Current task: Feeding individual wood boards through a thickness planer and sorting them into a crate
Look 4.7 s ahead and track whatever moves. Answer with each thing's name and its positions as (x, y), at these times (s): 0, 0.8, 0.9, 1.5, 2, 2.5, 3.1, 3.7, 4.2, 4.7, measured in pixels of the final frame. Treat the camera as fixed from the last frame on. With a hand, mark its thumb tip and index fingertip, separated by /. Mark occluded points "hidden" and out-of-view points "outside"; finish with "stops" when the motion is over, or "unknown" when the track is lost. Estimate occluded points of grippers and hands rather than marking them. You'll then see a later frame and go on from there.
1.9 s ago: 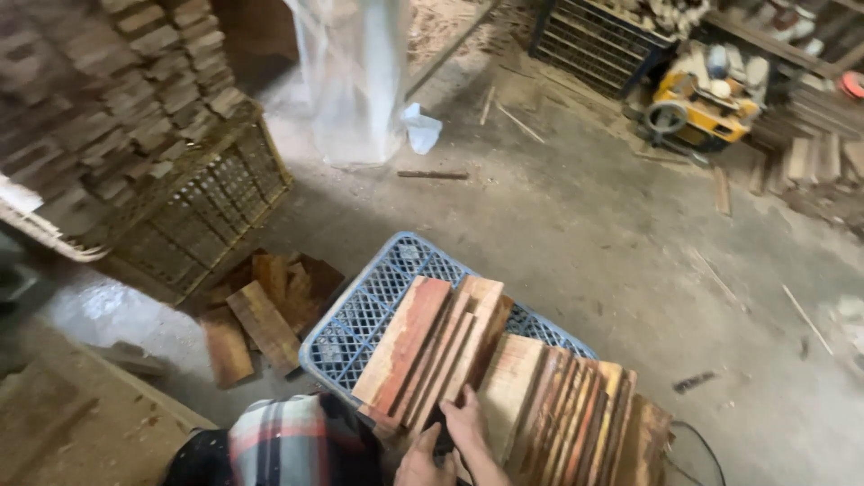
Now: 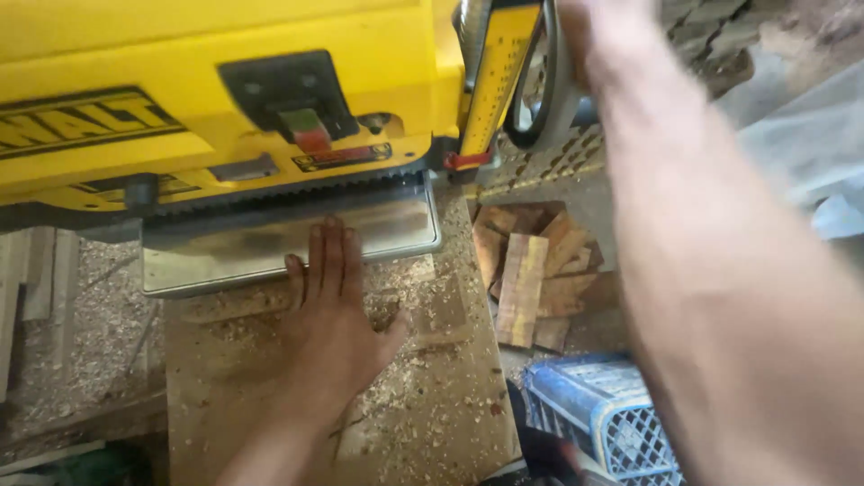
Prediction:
planer handwheel with crank handle: (540, 74) (538, 86) (542, 88) (552, 60) (532, 43) (552, 75) stops
left hand: (411, 314)/(348, 228) (438, 300)/(364, 210) (434, 301)/(365, 212) (438, 307)/(364, 213) (411, 304)/(367, 218) (421, 353)/(403, 299) outside outside outside outside
right hand: outside outside/(556, 10) outside (551, 154)/(555, 133) outside/(554, 10) outside outside outside outside outside

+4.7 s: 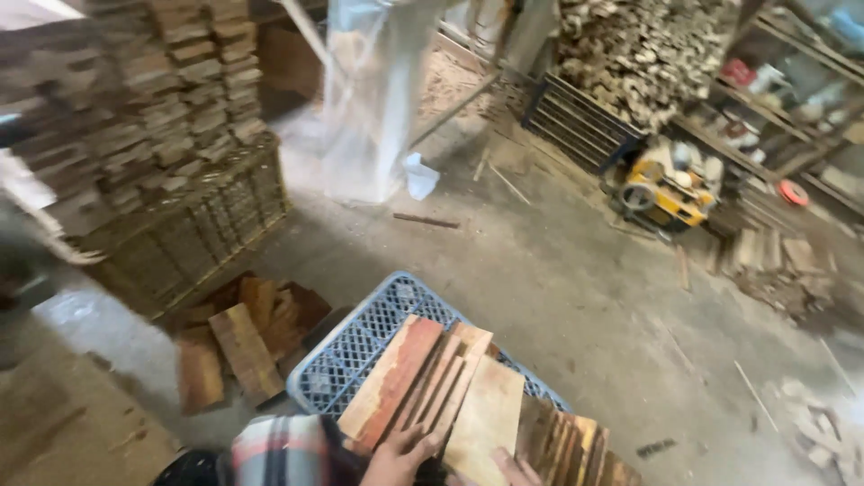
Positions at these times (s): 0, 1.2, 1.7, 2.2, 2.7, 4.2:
wide pale wood board: (486, 418) outside outside outside outside hidden
left hand: (438, 437)/(423, 426) outside outside outside outside outside
right hand: (498, 448)/(490, 450) (54, 485)/(14, 448) outside outside outside outside

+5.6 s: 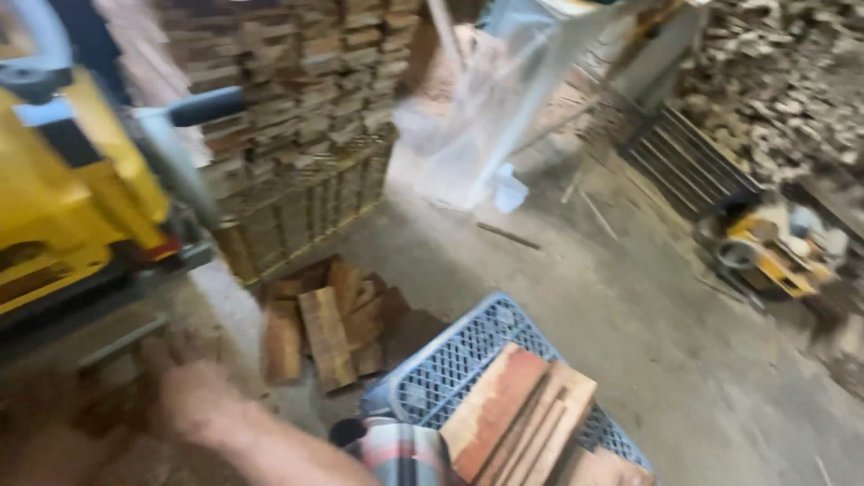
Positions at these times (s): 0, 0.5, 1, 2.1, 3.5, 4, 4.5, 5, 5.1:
thick rough tan wood board: (564, 418) (564, 418) (564, 418) outside hidden (329, 370) outside (21, 479) outside
right hand: (128, 403)/(139, 353) (451, 434)/(447, 400) outside outside unknown

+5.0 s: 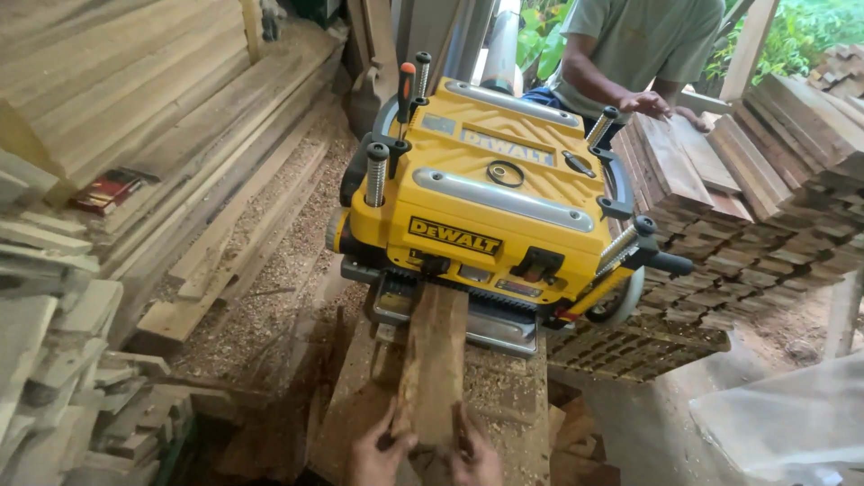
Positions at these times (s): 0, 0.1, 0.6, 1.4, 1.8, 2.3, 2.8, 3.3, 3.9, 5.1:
thick rough tan wood board: (435, 364) (436, 338) (449, 307) hidden hidden hidden hidden hidden hidden hidden
left hand: (414, 437)/(394, 403) (419, 385)/(407, 354) (440, 334)/(429, 298) (445, 292)/(427, 285) (474, 311)/(447, 277) (471, 391)/(450, 338) outside outside outside outside
right hand: (447, 442)/(456, 405) (452, 398)/(457, 370) (475, 331)/(477, 330) (467, 348)/(470, 326) (463, 358)/(465, 327) (504, 421)/(506, 390) outside outside outside outside

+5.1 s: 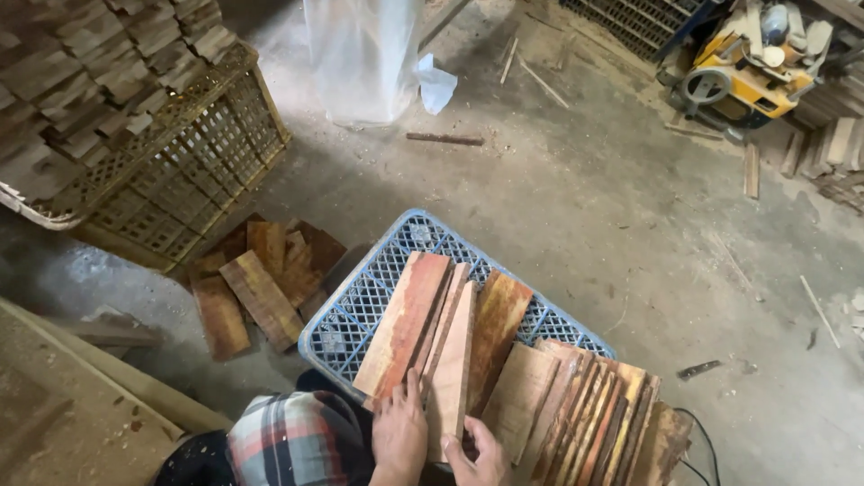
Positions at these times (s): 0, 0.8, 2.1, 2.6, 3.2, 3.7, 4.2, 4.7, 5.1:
thin pinkish-brown wood board: (443, 324) (452, 335) (470, 387) (452, 368) (134, 330) outside outside outside outside
left hand: (415, 405)/(409, 370) (410, 403)/(400, 387) (448, 444)/(442, 394) (434, 440)/(418, 405) (179, 453)/(121, 429) outside outside outside outside
right hand: (447, 432)/(447, 420) (422, 397)/(436, 410) (497, 440)/(489, 425) unknown

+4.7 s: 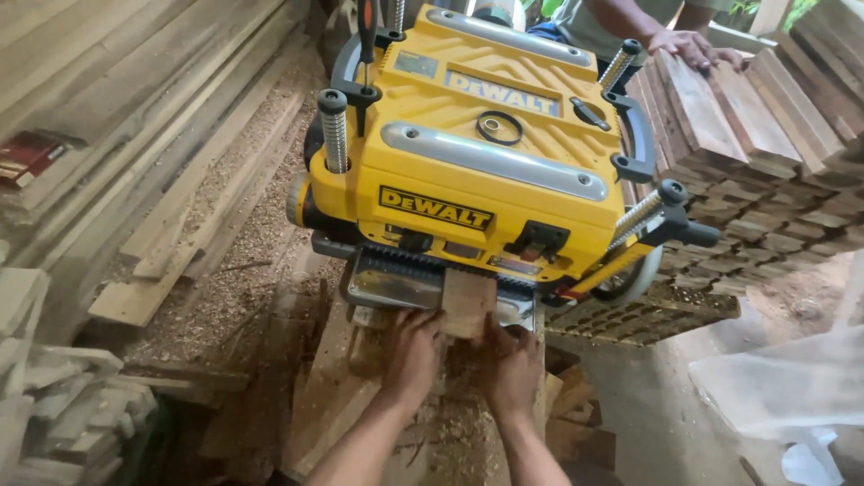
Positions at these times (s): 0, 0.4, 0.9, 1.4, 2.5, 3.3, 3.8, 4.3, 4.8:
thin pinkish-brown wood board: (467, 302) (470, 298) (469, 288) (470, 279) hidden hidden hidden hidden hidden
left hand: (442, 337)/(450, 313) (444, 324)/(443, 309) (450, 307)/(440, 305) (450, 282)/(440, 282) (469, 384)/(440, 311) (459, 382)/(438, 311) (550, 471)/(536, 415) outside outside
right hand: (487, 339)/(490, 313) (487, 327)/(500, 321) (485, 311)/(506, 323) (481, 289)/(516, 310) (478, 379)/(501, 316) (471, 404)/(484, 337) outside outside outside

